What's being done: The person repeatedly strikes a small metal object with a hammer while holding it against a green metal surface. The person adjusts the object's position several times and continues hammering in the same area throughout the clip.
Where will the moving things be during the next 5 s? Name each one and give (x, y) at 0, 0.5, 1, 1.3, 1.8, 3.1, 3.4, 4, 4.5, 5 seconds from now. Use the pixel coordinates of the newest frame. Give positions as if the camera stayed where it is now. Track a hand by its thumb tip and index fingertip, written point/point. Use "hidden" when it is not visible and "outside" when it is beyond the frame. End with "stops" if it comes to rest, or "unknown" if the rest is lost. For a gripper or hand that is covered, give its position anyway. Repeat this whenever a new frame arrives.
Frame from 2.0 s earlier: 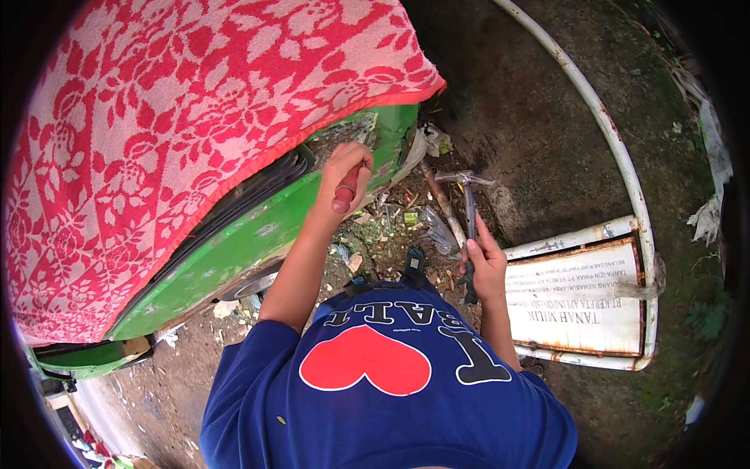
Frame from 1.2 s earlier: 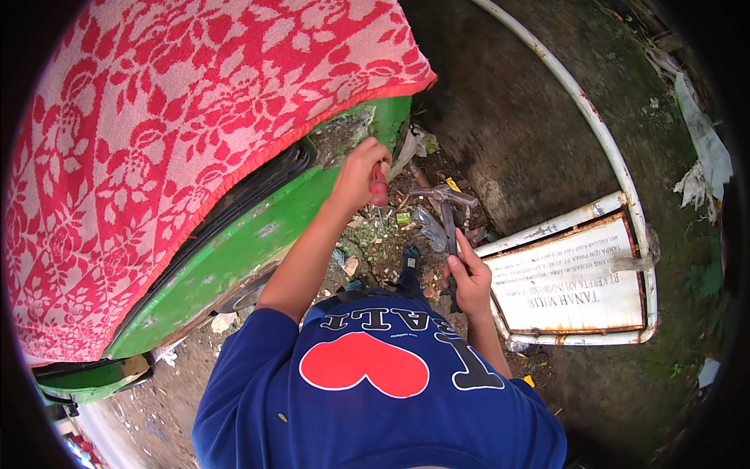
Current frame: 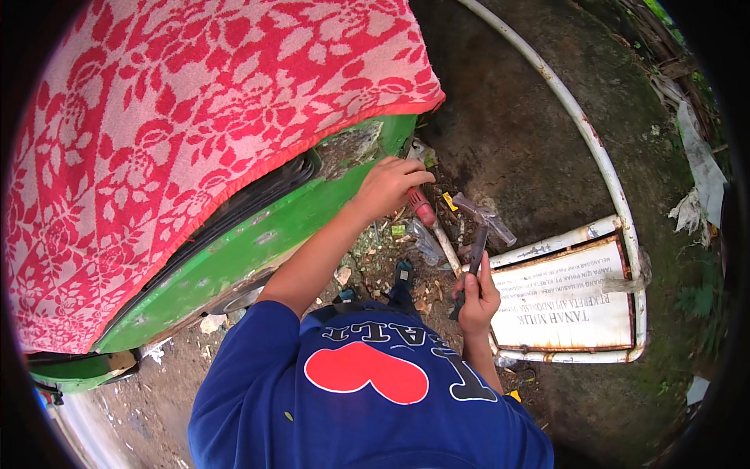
red-handled screwdriver: (415, 197) (408, 191) (400, 192) (396, 193) (401, 191) (420, 162) (422, 163) (419, 180) (419, 178) (420, 169)
metal hammer with black grip: (478, 249) (477, 241) (468, 237) (466, 237) (460, 238) (485, 232) (505, 230) (501, 226) (494, 219) (491, 221)
left hand: (413, 188)/(429, 178) (427, 181)/(402, 180) (420, 177)/(396, 179) (418, 180)/(395, 181) (420, 175)/(398, 177) (431, 147)/(414, 158) (433, 148)/(415, 158) (433, 165)/(412, 173) (433, 164)/(412, 172) (432, 155)/(411, 165)
right hand: (468, 276)/(480, 250) (469, 268)/(479, 242) (460, 268)/(470, 240) (459, 267)/(469, 239) (455, 269)/(463, 241) (472, 263)/(488, 234) (487, 256)/(503, 228) (487, 255)/(500, 229) (484, 249)/(497, 222) (481, 253)/(491, 225)

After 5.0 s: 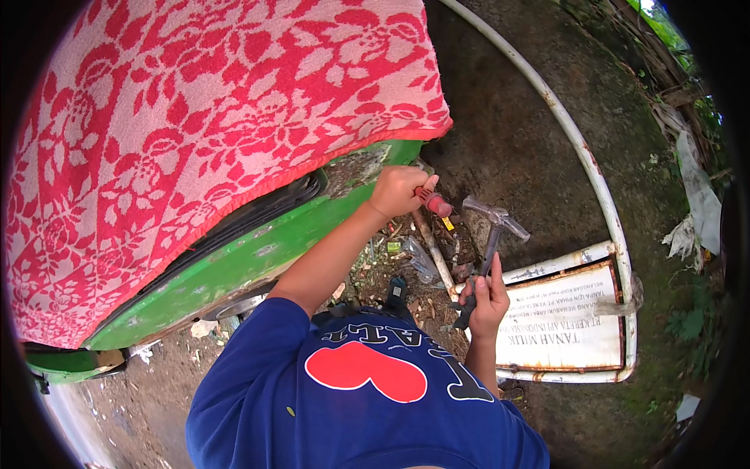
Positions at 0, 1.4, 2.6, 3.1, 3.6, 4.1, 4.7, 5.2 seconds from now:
red-handled screwdriver: (424, 195) (428, 193) (423, 170) (421, 209) (425, 202) (429, 188) (430, 186) (431, 181)
metal hammer with black grip: (490, 249) (506, 242) (485, 226) (495, 239) (494, 241) (492, 242) (495, 233) (500, 232)
left hand: (437, 181)/(416, 190) (438, 183)/(423, 190) (433, 169)/(423, 177) (433, 195)/(411, 201) (438, 187)/(416, 193) (441, 176)/(423, 183) (440, 174)/(424, 182) (437, 166)/(423, 174)
right hand: (479, 279)/(490, 252) (495, 269)/(507, 245) (477, 256)/(487, 228) (485, 268)/(497, 242) (485, 270)/(496, 244) (483, 272)/(495, 244) (486, 264)/(497, 237) (495, 262)/(509, 233)

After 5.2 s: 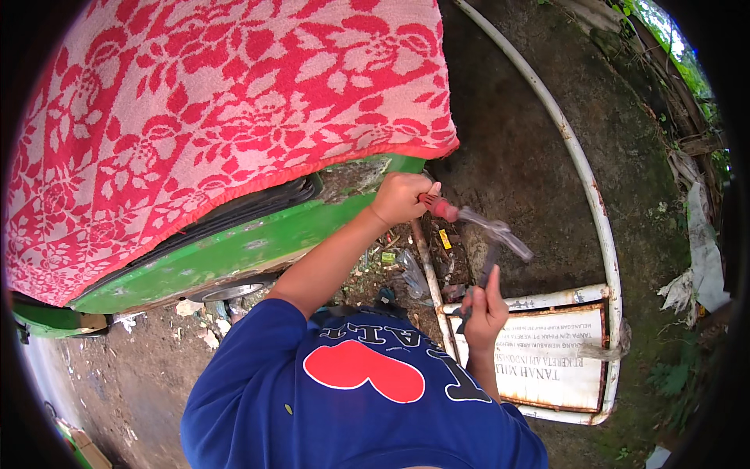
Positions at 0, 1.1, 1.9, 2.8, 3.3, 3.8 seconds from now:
red-handled screwdriver: (428, 200) (420, 209) (427, 196) (440, 193) (428, 191) (416, 222)
metal hammer with black grip: (490, 263) (504, 280) (495, 273) (504, 258) (483, 253) (501, 270)
left hand: (436, 186)/(421, 193) (436, 197)/(411, 205) (437, 189)/(421, 194) (440, 195)/(434, 193) (429, 193)/(427, 189) (430, 211)/(406, 214)
right hand: (480, 293)/(500, 265) (481, 303)/(500, 278) (477, 300)/(495, 276) (491, 283)/(509, 256) (471, 281)/(484, 255) (486, 293)/(503, 268)

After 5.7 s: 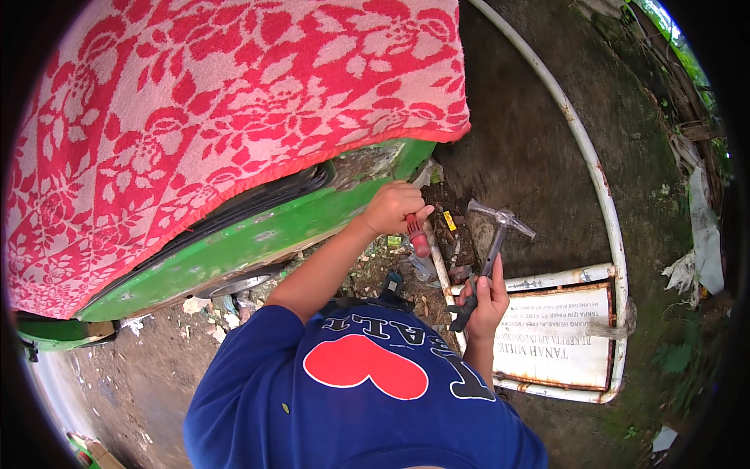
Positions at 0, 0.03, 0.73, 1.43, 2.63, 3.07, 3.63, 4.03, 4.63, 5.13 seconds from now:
red-handled screwdriver: (412, 225) (411, 228) (370, 225) (341, 237) (342, 230) (341, 232) (344, 229) (345, 227) (351, 216) (346, 214)
metal hammer with black grip: (493, 251) (492, 254) (458, 274) (463, 247) (471, 239) (469, 242) (469, 244) (464, 244) (395, 309) (388, 289)
left hand: (431, 210)/(406, 211) (430, 212)/(405, 213) (395, 210)/(389, 200) (358, 224)/(356, 219) (360, 214)/(358, 209) (358, 217)/(355, 209) (363, 215)/(359, 208) (361, 212)/(359, 208) (371, 200)/(365, 204) (365, 196)/(363, 202)
right hand: (482, 277)/(493, 253) (480, 280)/(492, 255) (448, 298)/(445, 288) (464, 272)/(457, 254) (472, 264)/(465, 246) (470, 267)/(463, 249) (470, 271)/(464, 253) (466, 271)/(460, 252) (435, 308)/(414, 305) (427, 300)/(405, 292)

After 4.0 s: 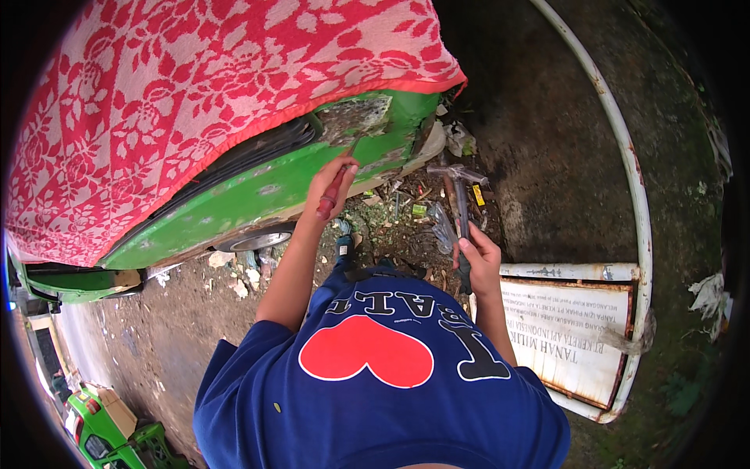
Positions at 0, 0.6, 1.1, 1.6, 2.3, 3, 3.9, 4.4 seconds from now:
red-handled screwdriver: (336, 183) (341, 172) (338, 171) (328, 177) (319, 175) (325, 172) (329, 176) (333, 172)
metal hammer with black grip: (462, 211) (357, 266) (353, 244) (369, 225) (432, 221) (406, 245) (345, 248) (295, 249)
left hand: (353, 169)/(353, 165) (361, 156)/(358, 161) (356, 153)/(356, 159) (349, 157)/(350, 161) (340, 157)/(346, 157) (349, 169)/(342, 166) stops
right hand: (460, 241)/(458, 220) (404, 273)/(373, 264) (399, 263)/(368, 249) (403, 254)/(392, 229) (438, 245)/(441, 221) (390, 264)/(395, 252) (337, 272)/(349, 263) (301, 270)/(308, 257)

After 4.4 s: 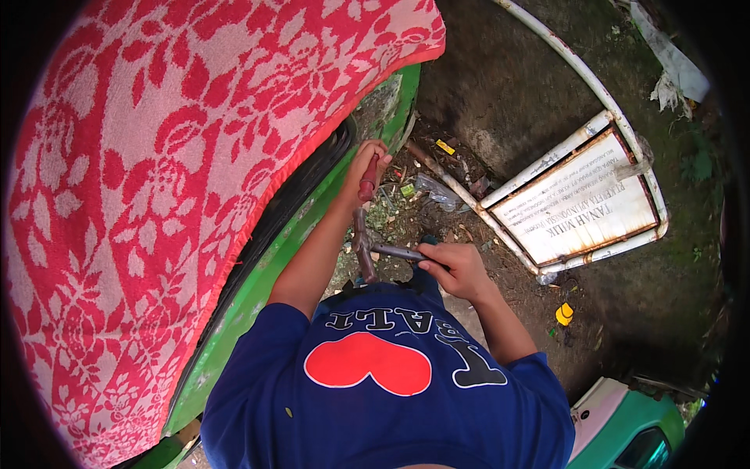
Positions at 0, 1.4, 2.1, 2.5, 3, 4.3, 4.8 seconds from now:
metal hammer with black grip: (398, 252) (420, 241) (403, 228) (402, 251) (410, 241) (401, 253) (411, 248)
right hand: (420, 265)/(416, 250) (437, 261)/(435, 248) (422, 255)/(420, 240) (420, 264)/(416, 249) (429, 261)/(426, 246) (424, 270)/(421, 254) (429, 264)/(427, 249)

